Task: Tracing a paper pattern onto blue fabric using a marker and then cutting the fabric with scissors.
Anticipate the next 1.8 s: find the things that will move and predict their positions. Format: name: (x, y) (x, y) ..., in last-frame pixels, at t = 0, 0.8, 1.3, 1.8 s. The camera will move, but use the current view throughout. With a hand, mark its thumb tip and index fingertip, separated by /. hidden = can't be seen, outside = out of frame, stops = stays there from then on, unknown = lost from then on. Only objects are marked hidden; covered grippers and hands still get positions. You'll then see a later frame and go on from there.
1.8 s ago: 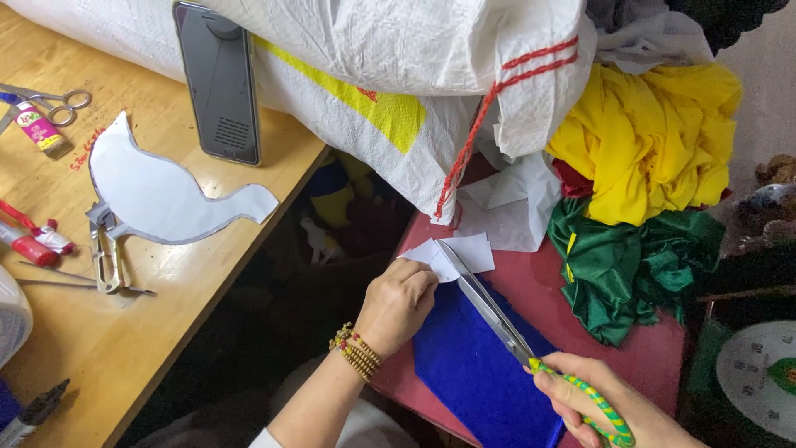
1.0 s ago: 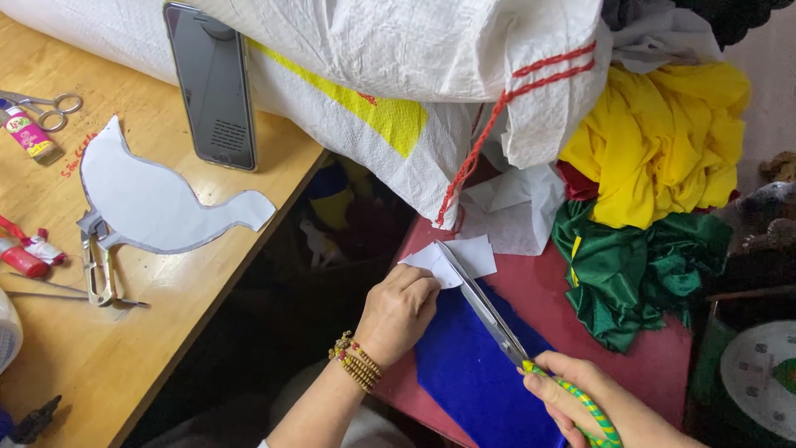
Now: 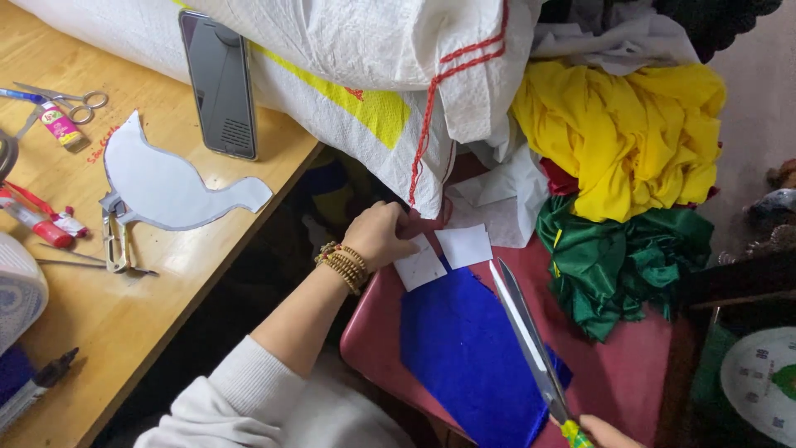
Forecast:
large scissors with green-yellow handles: (547, 356) (599, 375) (602, 384) (591, 390)
left hand: (417, 246)/(404, 231) (414, 253)/(392, 238) (405, 249)/(388, 235) (423, 251)/(435, 238)

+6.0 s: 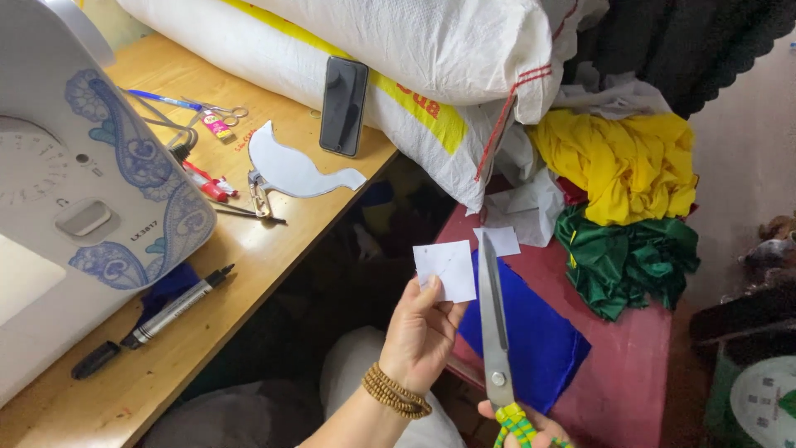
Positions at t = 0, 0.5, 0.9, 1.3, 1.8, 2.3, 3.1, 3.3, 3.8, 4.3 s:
white paper pattern square: (445, 271) (450, 257) (449, 263) (447, 258) (448, 259) (456, 260) (452, 249) (454, 249) (449, 255) (441, 276)
left hand: (434, 275)/(435, 268) (443, 251)/(437, 250) (455, 251)/(454, 249) (453, 246)/(457, 246) (450, 246)/(459, 243) (455, 240)/(454, 230) (446, 247)/(439, 234) (459, 277)/(451, 254) (441, 258)/(439, 260) (434, 251)/(443, 253)

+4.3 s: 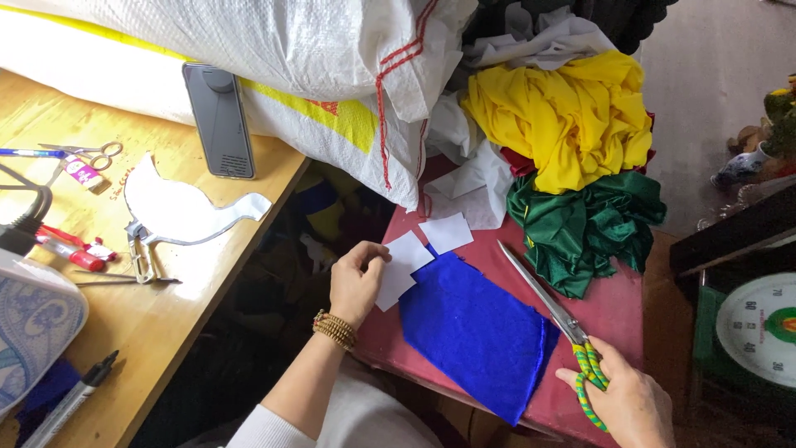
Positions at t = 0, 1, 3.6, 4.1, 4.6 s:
large scissors with green-yellow handles: (572, 330) (567, 335) (549, 289) (525, 276) (525, 276)
white paper pattern square: (392, 285) (403, 256) stops
crumpled pale grey cloth: (540, 41) (540, 41) (540, 41) (533, 34) (517, 32)
left hand: (377, 260)/(389, 259) (393, 254)/(385, 242) unknown
right hand: (558, 374)/(588, 343) (555, 378)/(585, 341) (568, 323)/(581, 297) (581, 59)/(594, 26) (574, 18)/(572, 9)

